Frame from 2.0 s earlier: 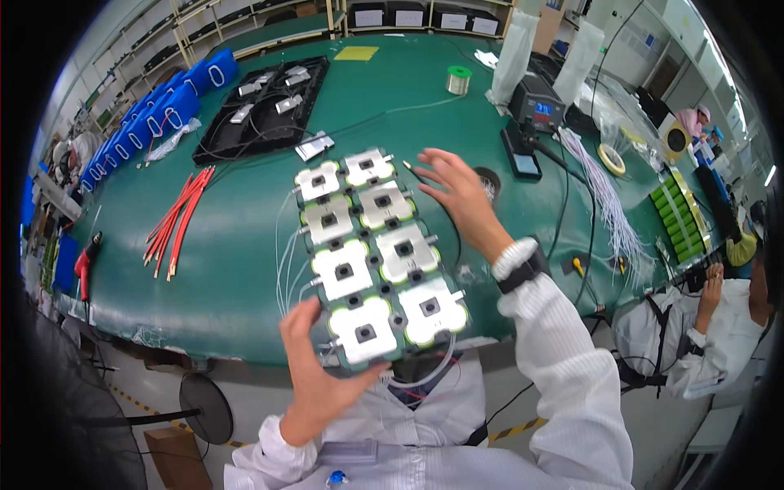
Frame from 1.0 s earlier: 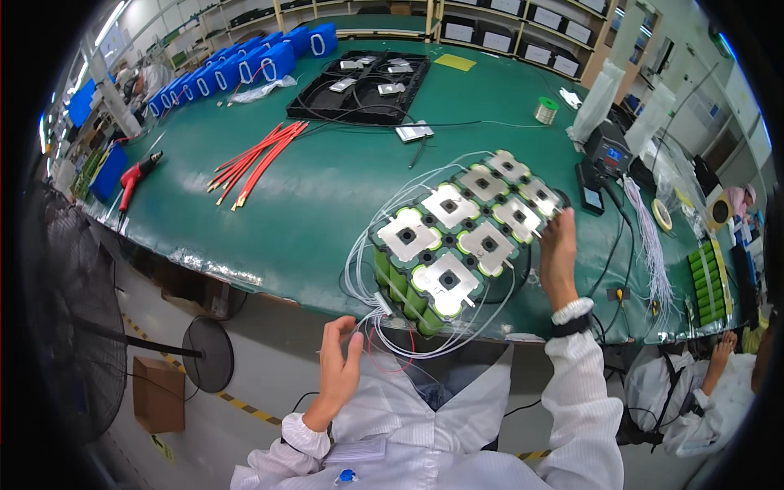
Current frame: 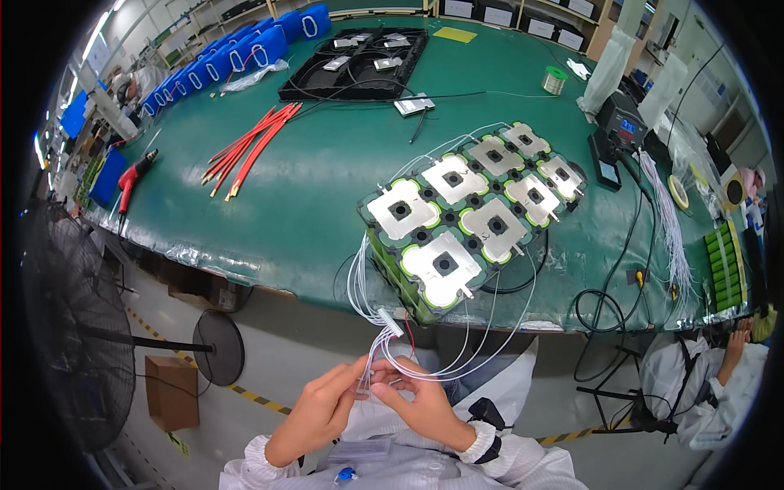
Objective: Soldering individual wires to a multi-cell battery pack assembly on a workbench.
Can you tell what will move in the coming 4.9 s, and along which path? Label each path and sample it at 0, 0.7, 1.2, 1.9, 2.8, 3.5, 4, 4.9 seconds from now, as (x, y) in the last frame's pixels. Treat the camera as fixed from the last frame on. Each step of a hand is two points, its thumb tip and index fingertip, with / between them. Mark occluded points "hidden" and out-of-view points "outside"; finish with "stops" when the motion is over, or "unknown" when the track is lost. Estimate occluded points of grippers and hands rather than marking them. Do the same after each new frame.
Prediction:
soldering iron: (626, 165) (626, 165) (626, 165) (626, 165) (626, 165) (690, 213) (680, 299) (665, 300)
thin white wire: hidden (359, 353) (343, 368) (510, 293) (400, 335) (403, 334) (416, 338) (418, 336)
left hand: (360, 389)/(368, 358) (321, 395)/(325, 383) (291, 445)/(293, 434) (514, 356)/(521, 349) (540, 324)/(545, 326) (540, 324)/(542, 328) (541, 308)/(549, 318) (541, 306)/(551, 316)
right hand: (374, 391)/(372, 368) (396, 369)/(391, 370) (396, 379)/(395, 361) (519, 244)/(555, 204) (636, 158)/(629, 161) (708, 219)/(697, 206) (690, 297)/(681, 287) (653, 300)/(650, 292)

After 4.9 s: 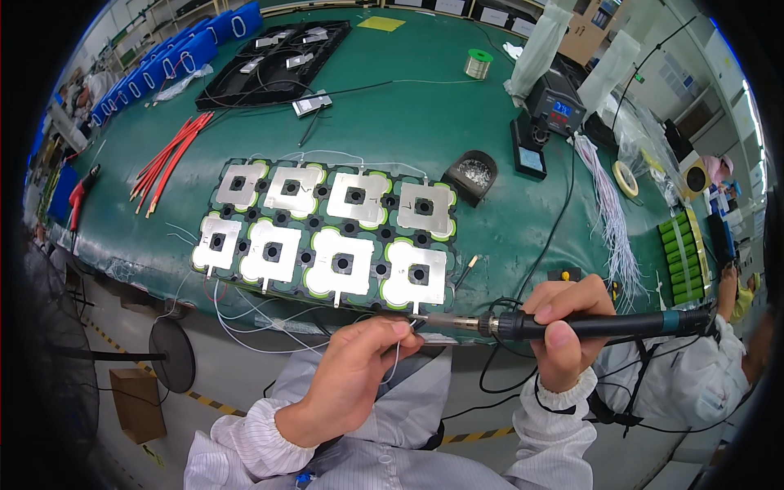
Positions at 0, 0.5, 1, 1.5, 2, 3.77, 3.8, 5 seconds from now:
soldering iron: (570, 326) (567, 327) (566, 328) (567, 328) (565, 308) (577, 282) (579, 284) (572, 309)
thin white wire: (276, 350) (276, 351) (276, 351) (276, 352) (276, 352) (345, 367) stops
left hand: (396, 325)/(412, 336) (396, 325)/(409, 336) (395, 325)/(408, 336) (396, 324)/(408, 338) (395, 324)/(406, 339) (198, 274)/(194, 255) (199, 264)/(194, 245) (197, 282)/(194, 269)
right hand: (547, 327)/(546, 313) (545, 328)/(543, 314) (547, 330)/(546, 314) (554, 331)/(552, 312) (597, 312)/(580, 295) (588, 313)/(596, 281) (591, 311)/(598, 280) (596, 326)/(607, 301)

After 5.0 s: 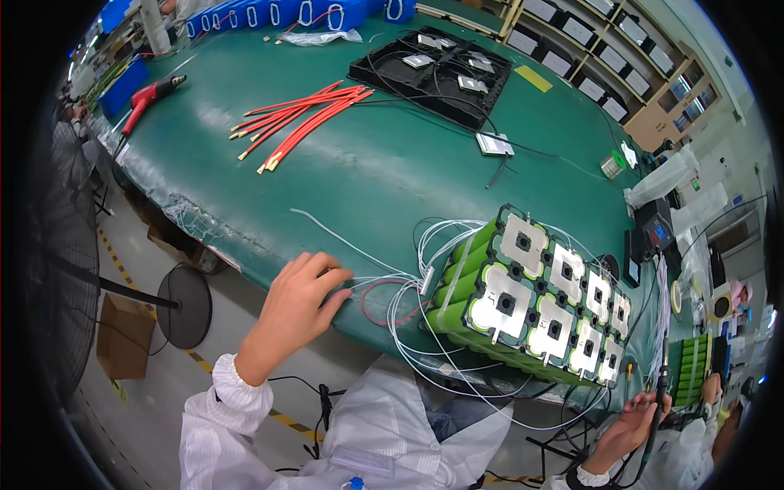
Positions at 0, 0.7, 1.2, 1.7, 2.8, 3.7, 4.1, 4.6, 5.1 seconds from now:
soldering iron: (660, 394) (655, 395) (652, 397) (653, 398) (644, 421) (652, 424) (648, 420) stops
thin white wire: hidden hidden (369, 267) (370, 282) (410, 383) (440, 362) (435, 355) stops
left hand: (344, 294)/(346, 278) (343, 281)/(341, 263) (343, 270)/(343, 265) (360, 320)/(359, 300) (471, 460)/(502, 454) (545, 393)/(542, 394) (548, 386)/(545, 392) stops
right hand: (657, 406)/(665, 392) (649, 408)/(659, 395) (647, 411)/(658, 398) (644, 412)/(657, 399) (629, 438)/(644, 425) (661, 429)/(652, 414) (647, 424)/(644, 411) (641, 420)/(638, 408) (640, 418)/(636, 407)

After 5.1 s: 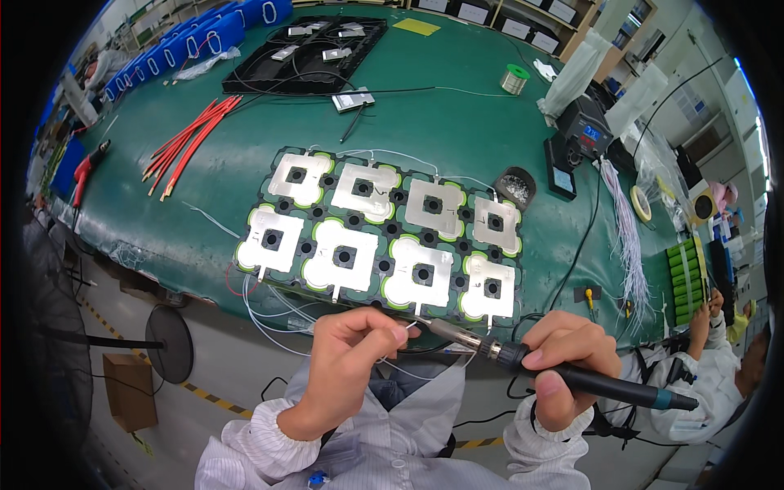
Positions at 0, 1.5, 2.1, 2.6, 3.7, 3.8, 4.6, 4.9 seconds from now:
soldering iron: (557, 367) (571, 346) (574, 345) (573, 332) (605, 307) (604, 308) (604, 321) (597, 334)
thin white wire: (304, 316) (307, 316) (309, 316) (328, 333) (374, 357) stops
thin white wire: hidden hidden hidden hidden (224, 213) (220, 213) (192, 284) (228, 297)
left hand: (398, 331)/(406, 338) (400, 330)/(409, 338) (406, 331)/(412, 340) (406, 360)/(403, 350) (187, 178)/(199, 176) (182, 180)/(194, 178) (191, 315)/(180, 294) (254, 352)/(254, 330)
right hand: (539, 374)/(538, 354) (601, 376)/(592, 344) (606, 373)/(591, 339) (597, 361)/(583, 320) (615, 345)/(611, 313) (615, 345)/(612, 313) (615, 354)/(610, 321) (605, 369)/(604, 327)

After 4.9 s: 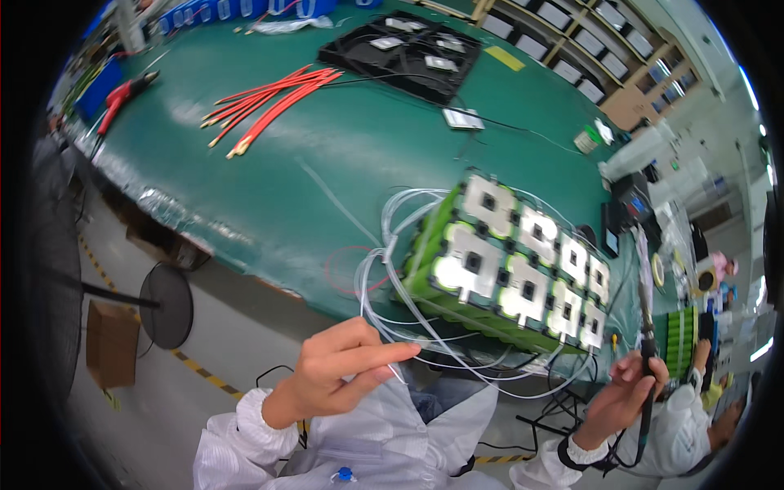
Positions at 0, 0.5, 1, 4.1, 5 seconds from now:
soldering iron: (648, 361) (629, 375) (623, 381) (623, 359) (626, 363)
thin white wire: (364, 306) (406, 338) (462, 351) (467, 346) (473, 354)
left hand: (389, 369)/(408, 349) (475, 345)/(470, 350) (476, 341)/(470, 342) (472, 344)/(475, 341) (479, 349)/(480, 340)
right hand: (653, 383)/(651, 358) (650, 395)/(630, 377) (630, 389)/(611, 376) (652, 380)/(627, 367) (650, 382)/(632, 373)

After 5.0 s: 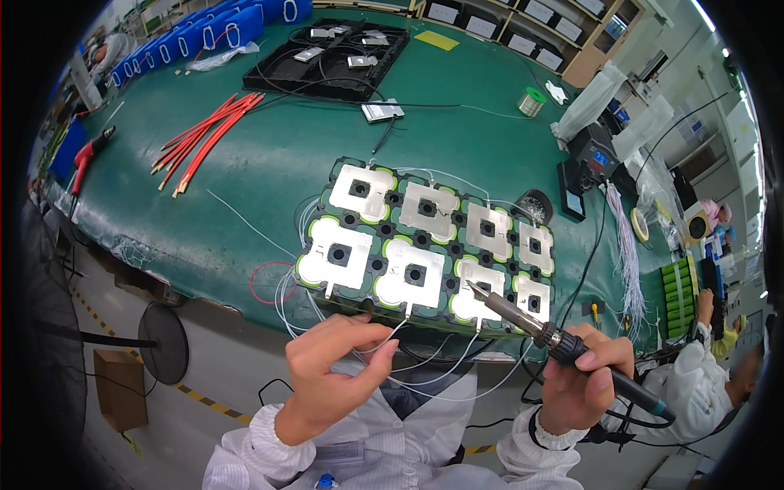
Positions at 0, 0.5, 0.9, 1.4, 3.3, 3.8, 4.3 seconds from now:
soldering iron: (572, 350) (576, 346) (560, 343) (463, 369) (453, 366) (472, 355) (497, 352)
thin white wire: (251, 227) (251, 227) (261, 239) (273, 281) (287, 334) stops
left hand: (389, 345)/(385, 335) (256, 278)/(243, 253) (222, 212)/(233, 201) (318, 328)/(308, 316) (317, 315)/(316, 311) (318, 315)/(316, 308) unknown
right hand: (607, 375)/(586, 362) (620, 375)/(595, 357) (600, 372)/(568, 350) (473, 394)/(462, 371) (445, 383)/(433, 364) (500, 378)/(474, 362) (530, 380)/(517, 367)

